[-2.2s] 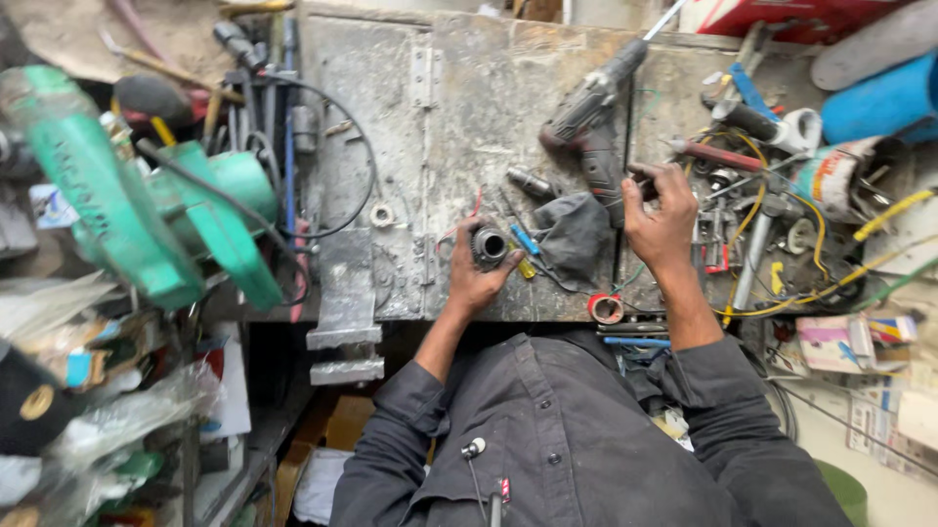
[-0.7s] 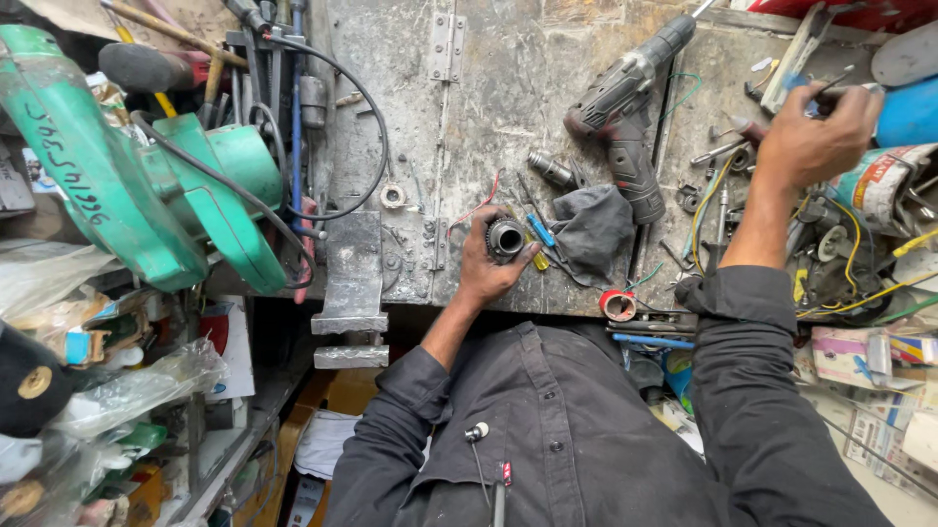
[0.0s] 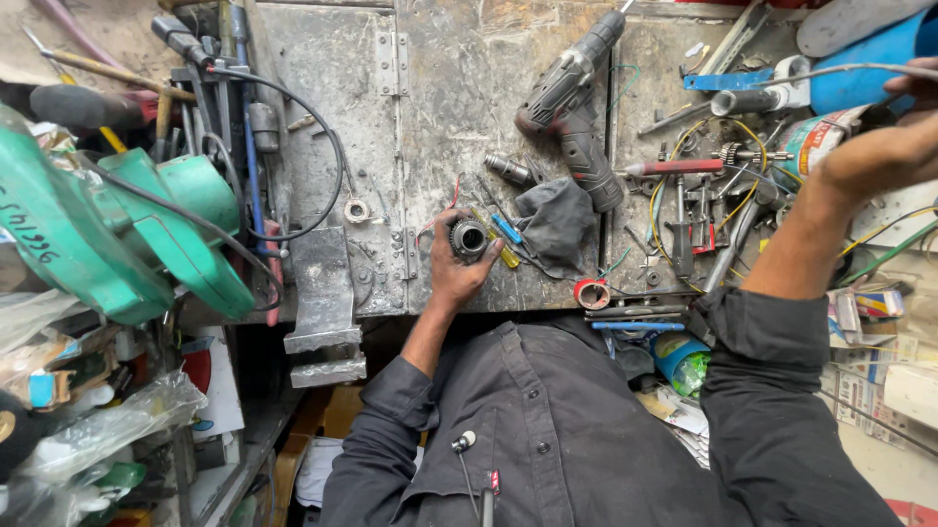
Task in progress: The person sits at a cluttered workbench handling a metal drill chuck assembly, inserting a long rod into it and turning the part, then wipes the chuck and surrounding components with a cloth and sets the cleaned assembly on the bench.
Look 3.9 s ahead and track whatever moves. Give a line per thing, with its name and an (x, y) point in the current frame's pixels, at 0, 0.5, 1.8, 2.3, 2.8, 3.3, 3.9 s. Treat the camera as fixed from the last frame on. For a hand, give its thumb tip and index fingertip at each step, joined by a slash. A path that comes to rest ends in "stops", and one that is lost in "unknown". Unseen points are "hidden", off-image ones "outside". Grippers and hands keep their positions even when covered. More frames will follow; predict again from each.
metal drill chuck assembly with gear and spring: (467, 237) (477, 258) (454, 272) (496, 301) (486, 305) (487, 306) (488, 251)
long bent metal rod: (887, 67) (679, 236) (613, 276) (682, 293) (588, 318) (503, 333) (529, 211)
left hand: (501, 243)/(467, 217) (506, 256)/(474, 232) (500, 263)/(471, 249) (525, 319)/(509, 280) (514, 320)/(496, 287) (519, 333)/(501, 288) (505, 268)/(497, 242)
right hand: outside/(920, 73) (731, 217)/(693, 213) (661, 229)/(636, 243) (765, 274)/(713, 302) (608, 327)/(596, 343) (509, 340)/(526, 338) (542, 218)/(542, 254)

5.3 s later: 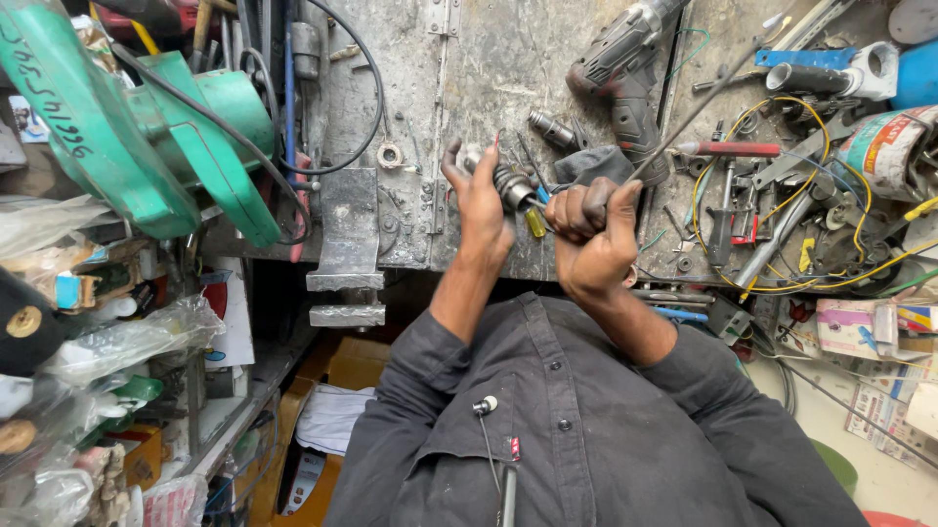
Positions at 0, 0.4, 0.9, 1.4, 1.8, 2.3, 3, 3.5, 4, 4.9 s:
metal drill chuck assembly with gear and spring: (509, 184) (520, 93) (536, 104) (545, 115) (523, 122) (513, 145) (546, 231) (520, 224) (520, 256) (521, 343)
long bent metal rod: (623, 187) (616, 137) (619, 155) (645, 156) (629, 130) (601, 119) (648, 188) (624, 170) (685, 270) (775, 391)
left hand: (490, 153)/(467, 142) (525, 27)/(522, 38) (540, 39)/(541, 50) (557, 55)/(555, 72) (522, 74)/(526, 84) (515, 104)/(521, 115) (572, 244)/(563, 202) (550, 226)/(545, 213) (577, 284)/(577, 263) (584, 385)/(599, 358)
right hand: (640, 181)/(602, 222) (632, 133)/(591, 169) (638, 151)/(595, 182) (681, 145)/(631, 176) (674, 97)/(622, 142) (630, 115)/(582, 90) (705, 113)/(674, 180) (653, 147)/(611, 161) (620, 282)/(663, 281) (698, 408)/(748, 383)

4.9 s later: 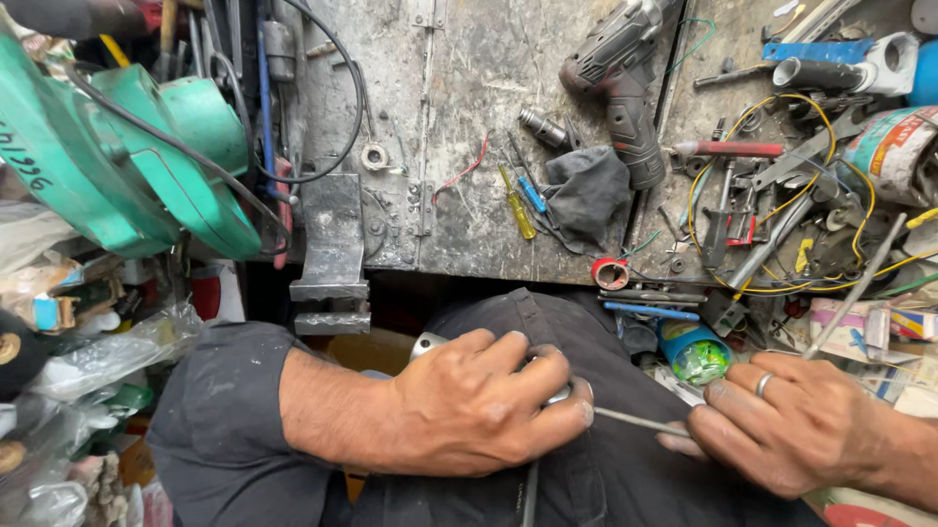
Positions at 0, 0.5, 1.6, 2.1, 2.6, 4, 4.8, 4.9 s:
metal drill chuck assembly with gear and spring: (491, 373) (502, 352) (526, 315) (504, 297) (514, 288) (524, 317) (503, 311) (506, 312)
long bent metal rod: (747, 417) (746, 398) (673, 353) (738, 343) (724, 316) (646, 318) (650, 333) (643, 323)
left hand: (551, 418)/(568, 392) (570, 396)/(570, 362) (559, 323)/(538, 275) (544, 304)/(512, 254) (550, 305)/(520, 241) (539, 345)/(547, 266) (523, 336)/(528, 300) (525, 331)/(531, 300)
right hand: (671, 428)/(721, 408) (673, 408)/(719, 396) (635, 381)/(600, 345) (719, 347)/(724, 318) (704, 323)/(707, 292) (645, 355)/(594, 324) (591, 362)/(606, 344) (578, 359)/(613, 345)

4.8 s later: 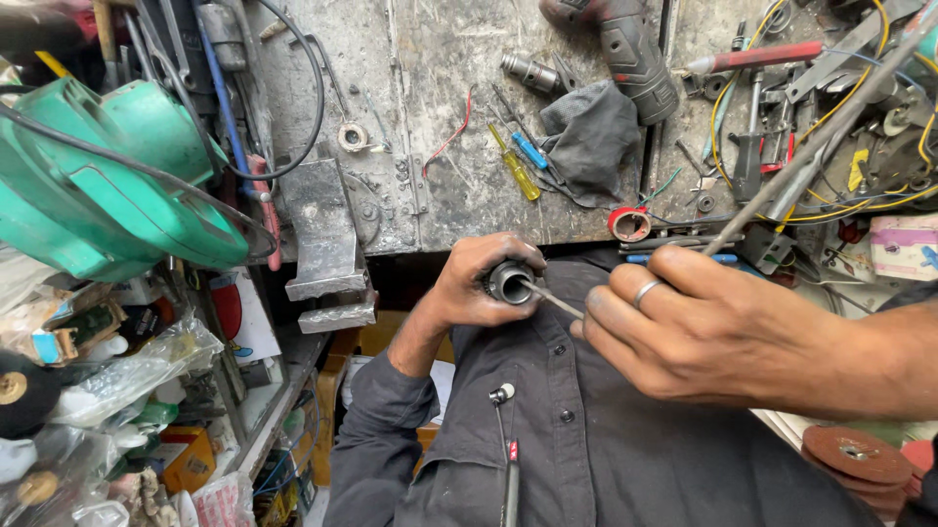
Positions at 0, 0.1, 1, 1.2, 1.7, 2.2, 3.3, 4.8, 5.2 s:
metal drill chuck assembly with gear and spring: (510, 281) (514, 282) (449, 288) (396, 312) (356, 357) (355, 389) (354, 385) (362, 381) (377, 357)
long bent metal rod: (674, 285) (665, 275) (562, 216) (474, 212) (383, 241) (382, 271) (376, 253) (397, 242) (400, 235)
left hand: (536, 305)/(536, 266) (537, 300)/(538, 265) (483, 278)/(481, 267) (427, 287)/(433, 290) (373, 335)/(384, 326) (360, 354)/(373, 355) (359, 355)/(363, 345) (372, 356)/(375, 354) (391, 338)/(389, 335)
right hand: (609, 326)/(624, 305) (593, 326)/(632, 304) (571, 222)/(576, 215) (473, 207)/(476, 207) (386, 238)/(386, 237) (383, 269)/(403, 262) (381, 249)/(395, 245) (390, 254)/(394, 238) (408, 243)/(415, 252)

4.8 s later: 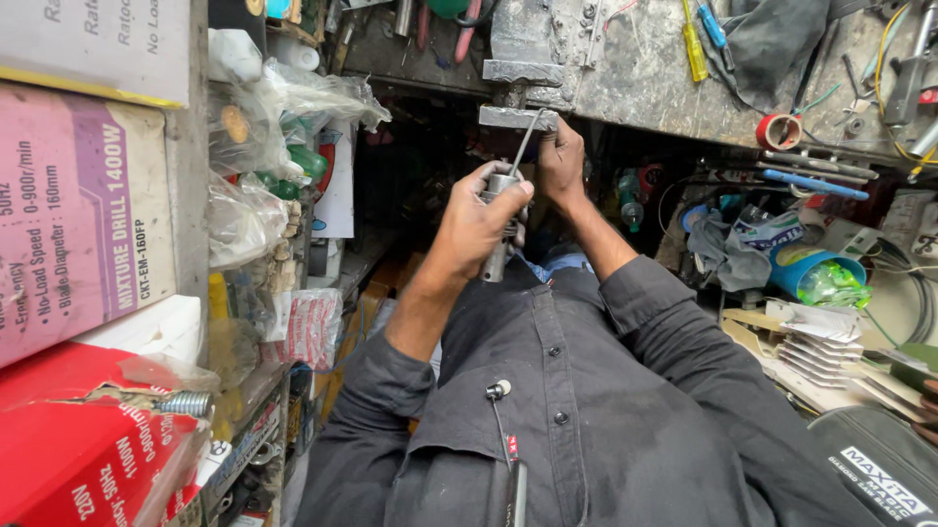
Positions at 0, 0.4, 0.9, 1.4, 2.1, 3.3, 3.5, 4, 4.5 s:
metal drill chuck assembly with gear and spring: (501, 220) (502, 218) (506, 211) (507, 235) (498, 309) (538, 236) (596, 201) (684, 37) outside
long bent metal rod: (544, 113) (539, 115) (537, 103) (534, 107) (534, 119) (692, 113) (735, 101) (735, 83) (716, 1)
left hand: (528, 187)/(523, 193) (528, 195)/(522, 197) (529, 197)/(518, 198) (535, 195)/(536, 199) (506, 199)/(501, 199) (547, 224)/(540, 222) (592, 201)/(584, 196) (670, 75)/(653, 33) (661, 0)/outside
right hand: (542, 115)/(533, 117) (556, 115)/(537, 148) (555, 120)/(537, 157) (561, 107)/(553, 149) (564, 123)/(534, 132) (720, 127)/(691, 166) (753, 121)/(721, 159) (754, 91)/(737, 135) outside/(734, 43)

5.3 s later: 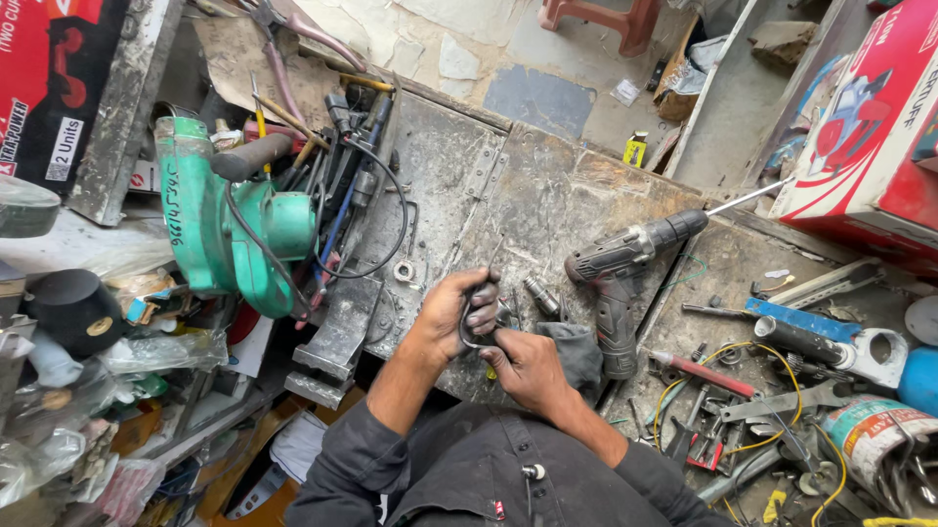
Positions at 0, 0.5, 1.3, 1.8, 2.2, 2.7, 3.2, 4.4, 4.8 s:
long bent metal rod: (465, 337) (470, 333) (483, 265) (491, 251) (478, 265) (487, 253) (497, 236) (553, 269) (723, 367)
left hand: (484, 267)/(494, 278) (449, 245)/(460, 274) (470, 196)/(486, 222) (479, 185)/(493, 211) (441, 194)/(462, 226) (475, 185)/(490, 227) (483, 176)/(502, 215) (515, 225)/(517, 206) (503, 340)/(477, 288)
right hand: (480, 350)/(503, 353) (478, 328)/(500, 339) (512, 281)/(510, 290) (517, 281)/(518, 294) (498, 288)/(508, 301) (504, 273)/(503, 282) (509, 265)/(513, 273) (575, 312)/(567, 308) (713, 365)/(715, 355)

